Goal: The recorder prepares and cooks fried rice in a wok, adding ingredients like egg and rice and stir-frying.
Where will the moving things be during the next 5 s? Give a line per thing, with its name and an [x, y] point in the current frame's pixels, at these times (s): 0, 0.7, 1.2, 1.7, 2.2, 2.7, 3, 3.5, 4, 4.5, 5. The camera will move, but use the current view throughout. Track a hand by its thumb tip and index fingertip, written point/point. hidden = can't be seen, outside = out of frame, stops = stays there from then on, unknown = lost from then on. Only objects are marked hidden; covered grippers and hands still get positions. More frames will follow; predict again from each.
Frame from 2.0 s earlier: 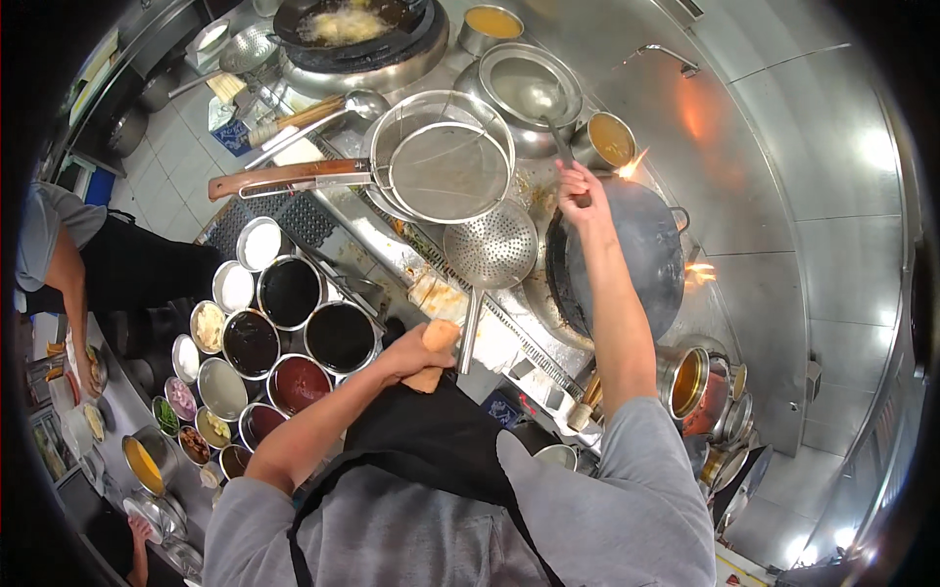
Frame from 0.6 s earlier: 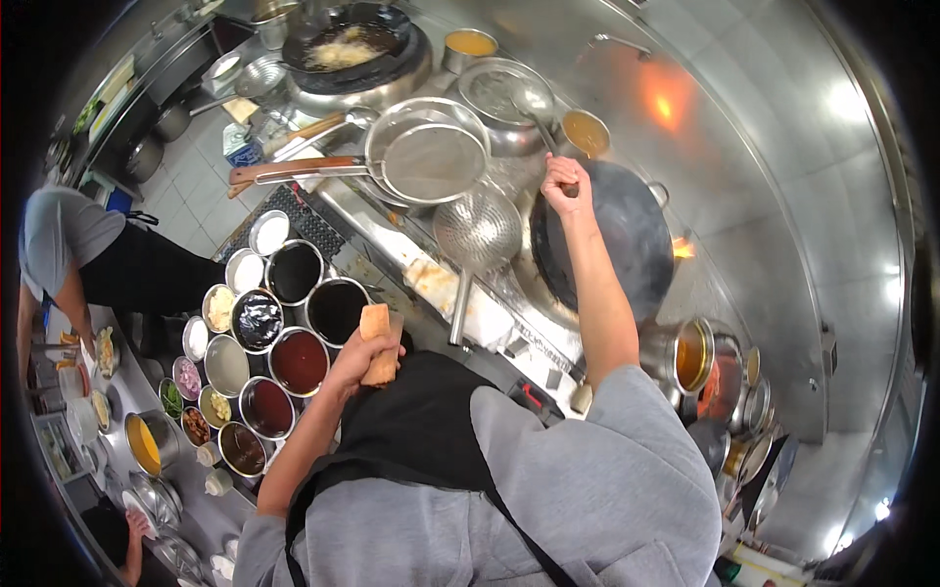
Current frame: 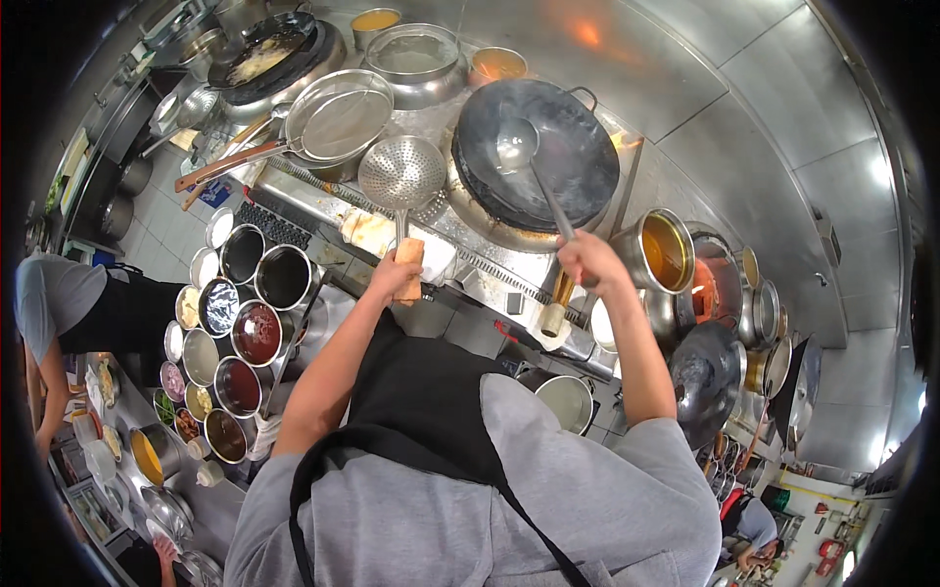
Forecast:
steel ladle with wooden grip: [539, 181] [425, 235] stops
folded orange cloth: [410, 267] [377, 313] [333, 372] [336, 370] [342, 399] [363, 371] [353, 379] [332, 398] [429, 266] [500, 209] [473, 176]
bamboo wok brush: [558, 301] [558, 301] [583, 292] [558, 150] [559, 135] [562, 138] [517, 183] [488, 154] [496, 120] [534, 131] [599, 227]
left hand: [420, 266]/[408, 251] [390, 312]/[375, 292] [344, 377]/[328, 370] [346, 381]/[326, 370] [349, 399]/[334, 394] [368, 378]/[351, 362] [358, 383]/[344, 378] [341, 403]/[332, 398] [441, 255]/[435, 255] [510, 203]/[507, 207] [487, 177]/[472, 175]
right hand: [564, 243]/[562, 238] [448, 306]/[455, 297] [561, 297]/[582, 299] [566, 153]/[573, 151] [558, 132]/[570, 133] [564, 134]/[575, 135] [530, 178]/[537, 171] [510, 176]/[517, 172] [517, 139]/[521, 140] [537, 146]/[540, 145] [608, 250]/[614, 236]

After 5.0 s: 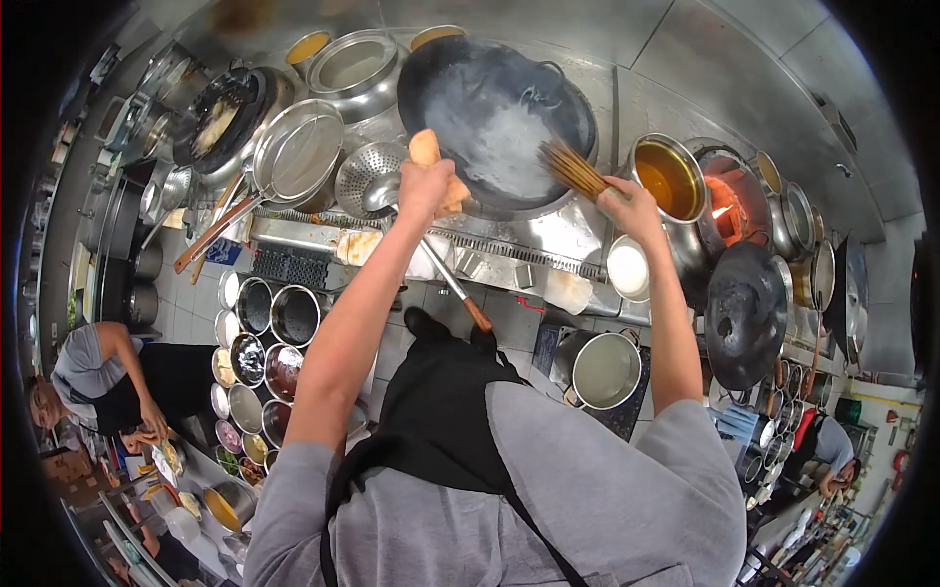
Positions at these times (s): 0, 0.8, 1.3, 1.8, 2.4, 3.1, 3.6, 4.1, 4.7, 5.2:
steel ladle with wooden grip: [430, 252] [430, 252] [430, 252] [430, 252] [430, 252] [414, 204] [401, 168] [367, 77] [384, 53] [386, 64]
folded orange cloth: [436, 166] [498, 131] [443, 188] [471, 215] [327, 464] [391, 458] [394, 426] [385, 425] [401, 429] [398, 421]
bamboo wok brush: [582, 176] [556, 162] [587, 247] stops
black wok with loop handles: [496, 120] [558, 80] [496, 121] [510, 119] stops
left hand: [448, 162]/[437, 165] [510, 148]/[476, 115] [445, 183]/[414, 184] [481, 210]/[480, 215] [301, 479]/[306, 453] [400, 463]/[384, 456] [407, 428]/[385, 424] [399, 420]/[383, 425] [412, 424]/[396, 429] [412, 420]/[392, 422]
right hand: [601, 197]/[605, 180] [573, 173]/[571, 165] [571, 266]/[589, 253] [549, 276]/[560, 260] [336, 451]/[315, 446] [455, 290]/[473, 275] [415, 243]/[421, 250] [376, 74]/[387, 77] [370, 82]/[374, 85] [407, 72]/[422, 74]

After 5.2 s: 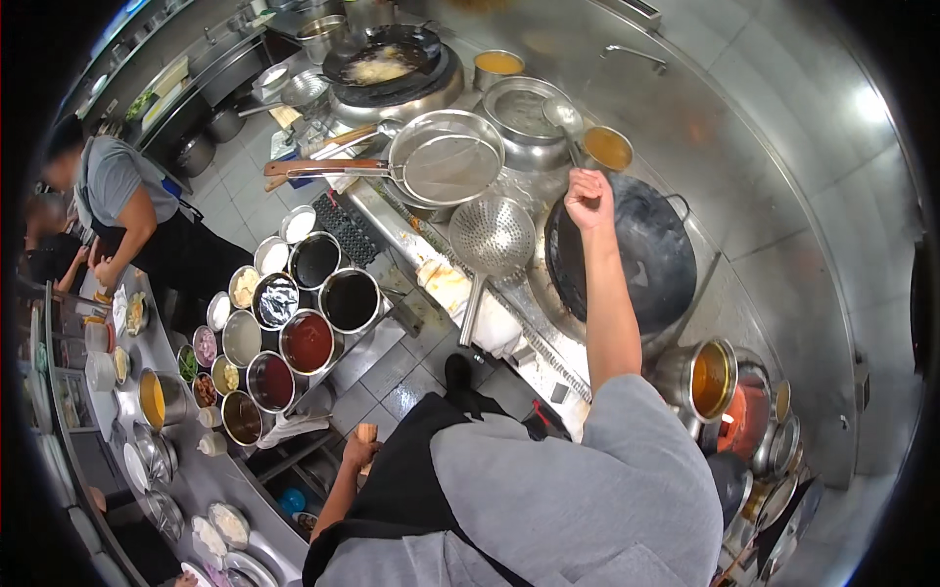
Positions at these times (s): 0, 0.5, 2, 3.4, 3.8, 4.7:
steel ladle with wooden grip: [570, 142] [622, 280] [489, 309] stops
folded orange cloth: [366, 434] [364, 439] [359, 455] [566, 301] stops
bamboo wok brush: [618, 396] [618, 396] [618, 396] [612, 292] [600, 244] [656, 270]
left hand: [380, 442]/[358, 431] [368, 447]/[355, 433] [366, 460]/[355, 449] [576, 296]/[566, 299] [588, 296]/[584, 301] [583, 295]/[581, 299]
right hand: [589, 168]/[598, 180] [629, 315]/[638, 322] [573, 443]/[587, 440] [623, 303]/[628, 294] [607, 264]/[613, 256] [655, 287]/[663, 281]

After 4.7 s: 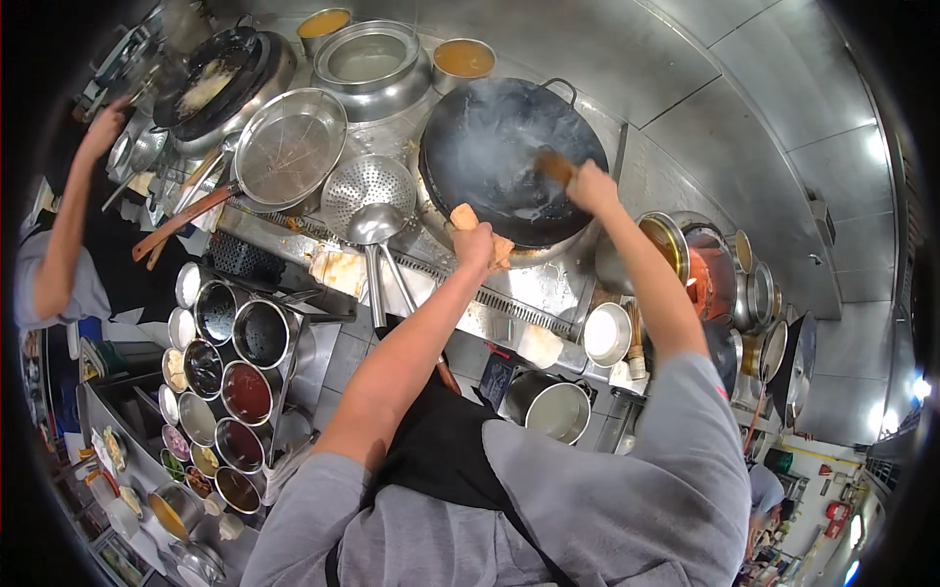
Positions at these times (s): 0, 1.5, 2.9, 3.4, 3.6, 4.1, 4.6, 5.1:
folded orange cloth: [479, 233] [515, 200] [518, 260] [469, 298] [421, 329] [493, 249] [483, 232] [483, 242]
bamboo wok brush: [558, 169] [551, 234] [554, 137] [512, 209] [583, 154] [499, 197] [549, 170] [564, 165]
black wok with loop handles: [514, 161] [598, 153] [508, 166] stops
left hand: [488, 223]/[488, 228] [518, 218]/[494, 175] [505, 266]/[512, 240] [474, 313]/[465, 282] [439, 318]/[423, 302] [498, 227]/[503, 236] [489, 225]/[475, 224] [496, 234]/[472, 237]
right hand: [564, 188]/[570, 178] [558, 255]/[561, 236] [570, 168]/[580, 146] [548, 215]/[545, 199] [581, 187]/[592, 170] [557, 203]/[557, 186] [554, 187]/[562, 178] [572, 188]/[582, 177]

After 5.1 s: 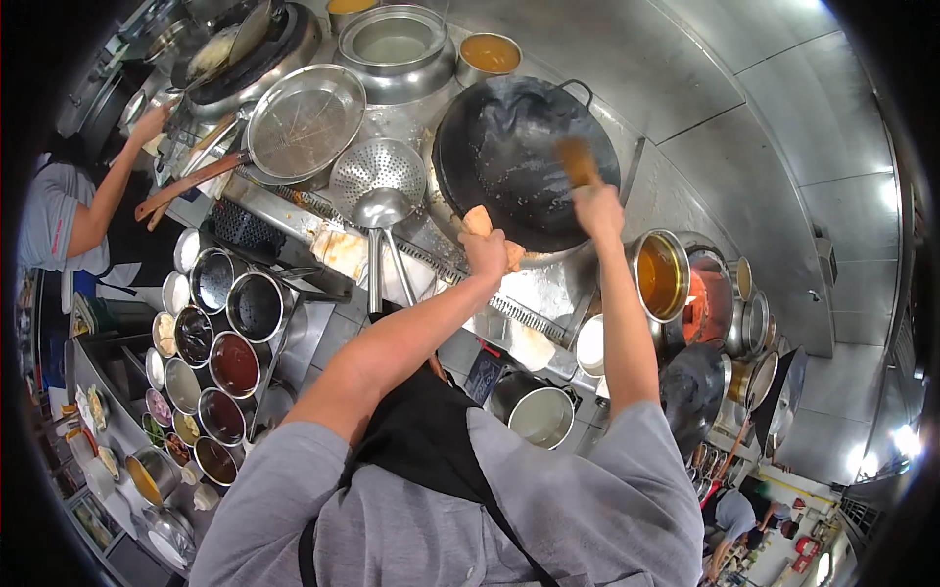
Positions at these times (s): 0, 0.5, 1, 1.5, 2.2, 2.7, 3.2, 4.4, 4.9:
folded orange cloth: [488, 235] [451, 316] [381, 436] [249, 480] [244, 531] [233, 522] [216, 504] [270, 499] [280, 506]
bamboo wok brush: [580, 167] [504, 183] [595, 262] [577, 286] [549, 321] stops
left hand: [503, 229]/[478, 228] [458, 296]/[472, 300] [404, 443]/[374, 392] [249, 480]/[220, 449] [241, 546]/[238, 523] [216, 513]/[217, 504] [204, 498]/[197, 495] [275, 501]/[263, 505] [286, 506]/[273, 508]
right hand: [585, 191]/[597, 182] [551, 198]/[555, 178] [572, 285]/[591, 281] [309, 377]/[297, 356] [233, 526]/[226, 522] [252, 495]/[249, 490] [261, 473]/[255, 473] [264, 463]/[264, 457] [360, 365]/[367, 361]

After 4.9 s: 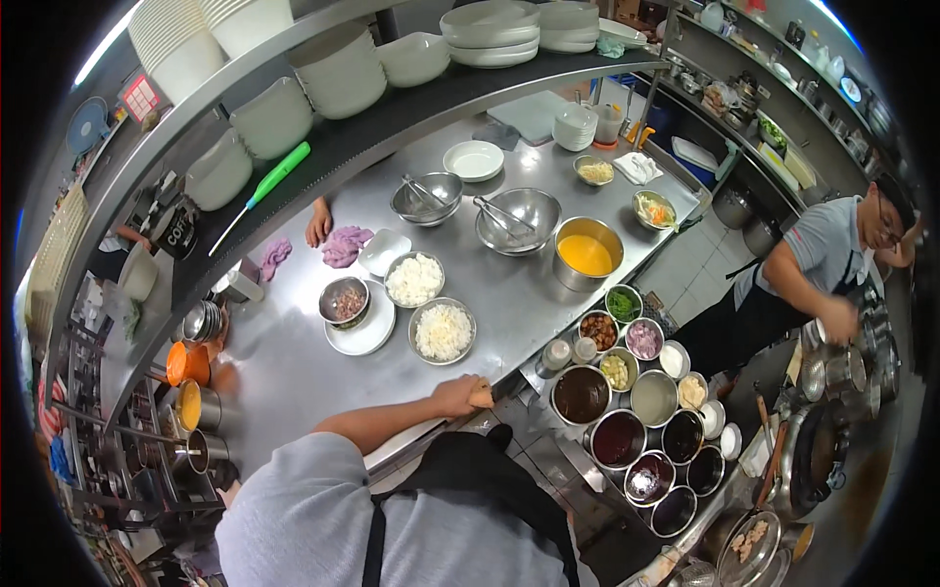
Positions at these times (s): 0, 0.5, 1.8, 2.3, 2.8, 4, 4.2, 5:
folded orange cloth: [480, 395] [464, 386] [446, 355] [458, 376] [466, 376] [443, 353] [448, 364] [453, 371]
left hand: [478, 404]/[479, 381] [456, 401]/[458, 370] [450, 373]/[460, 344] [453, 393]/[463, 368] [459, 393]/[458, 354] [447, 365]/[455, 339] [461, 352]/[456, 358] [452, 384]/[451, 346]
right hand: [545, 503]/[544, 508] [545, 529]/[542, 533] [526, 557]/[520, 561] [523, 565]/[524, 567] outside outside [514, 586]/outside outside

